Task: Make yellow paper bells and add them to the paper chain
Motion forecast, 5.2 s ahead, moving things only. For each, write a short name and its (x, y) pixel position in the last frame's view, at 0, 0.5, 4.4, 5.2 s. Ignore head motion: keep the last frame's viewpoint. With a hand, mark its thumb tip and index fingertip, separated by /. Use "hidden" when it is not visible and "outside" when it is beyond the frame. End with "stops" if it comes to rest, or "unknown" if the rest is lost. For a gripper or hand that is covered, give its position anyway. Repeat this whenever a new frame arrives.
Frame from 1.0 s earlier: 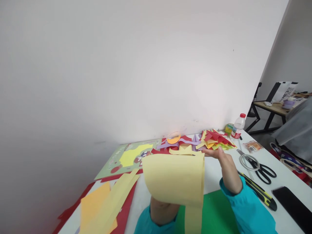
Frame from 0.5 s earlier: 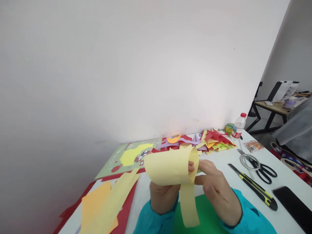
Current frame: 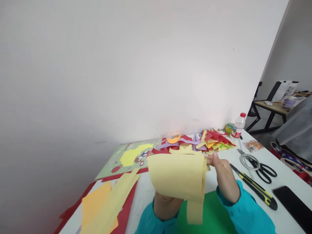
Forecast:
curled yellow paper with strip ends: (178, 177) (169, 169) (175, 179) (183, 168)
left hand: (172, 180)/(185, 178) (187, 178)/(188, 175) unknown
right hand: (212, 153)/(196, 170) (218, 155)/(205, 168) (211, 153)/(193, 169) (209, 169)/(187, 185)

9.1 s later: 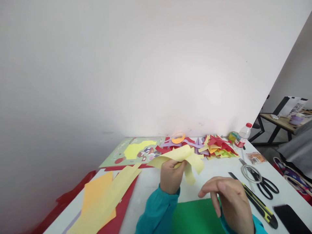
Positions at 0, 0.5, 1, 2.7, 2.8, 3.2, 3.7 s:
curled yellow paper with strip ends: (181, 156) (185, 161) (184, 166) (179, 167) (178, 164) (181, 164) (188, 165)
left hand: (189, 159)/(188, 154) (193, 168)/(188, 157) (199, 177)/(196, 175) unknown
right hand: (218, 184)/(201, 195) (202, 173)/(191, 184) (214, 159)/(194, 176) (223, 157)/(204, 176) (224, 158)/(205, 177) (214, 175)/(194, 182) (211, 170)/(191, 192)

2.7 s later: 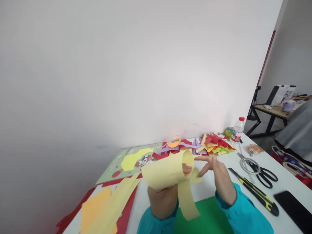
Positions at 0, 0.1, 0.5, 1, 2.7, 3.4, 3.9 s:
curled yellow paper with strip ends: (171, 172) (169, 169) (173, 169) (180, 169) (179, 165) (173, 163) (183, 166)
right hand: (214, 155)/(198, 176) (215, 156)/(198, 177) (203, 175)/(186, 185) (201, 170)/(184, 195) unknown

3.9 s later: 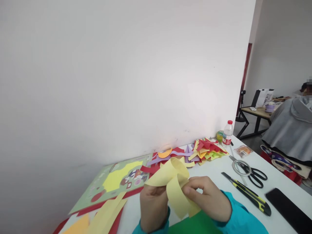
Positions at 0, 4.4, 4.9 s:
curled yellow paper with strip ends: (173, 178) (155, 201) (162, 195)
left hand: (179, 185)/(172, 171) (171, 213)/(172, 207) (180, 201)/(183, 194)
right hand: (181, 189)/(179, 202) (205, 164)/(187, 173) (194, 199)/(174, 209)

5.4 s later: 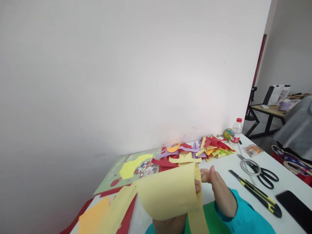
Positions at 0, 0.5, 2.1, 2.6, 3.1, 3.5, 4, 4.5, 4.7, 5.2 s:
curled yellow paper with strip ends: (172, 192) (163, 186) (171, 189) (171, 194) (163, 194) (185, 173) (186, 175) (187, 173) (188, 169) (191, 151)
right hand: (215, 170)/(193, 182) (216, 166)/(193, 185) (200, 194)/(178, 204) (205, 172)/(188, 178) (212, 159)/(196, 184) (199, 170)/(195, 172) (193, 174)/(194, 177) (193, 173)/(193, 175) (195, 171)/(195, 174) (204, 159)/(204, 158)

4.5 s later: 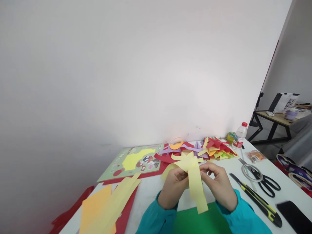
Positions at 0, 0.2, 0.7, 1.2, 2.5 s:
curled yellow paper with strip ends: (191, 171) (193, 167) (197, 149) (202, 142) (197, 163)
left hand: (202, 178)/(202, 173) (200, 176)/(199, 170) (185, 185)/(190, 191) (201, 169)/(200, 164) (193, 165)/(189, 168)
right hand: (198, 171)/(197, 174) (199, 169)/(199, 172) (210, 159)/(209, 158) (207, 162)/(208, 163) (202, 164)/(185, 180)

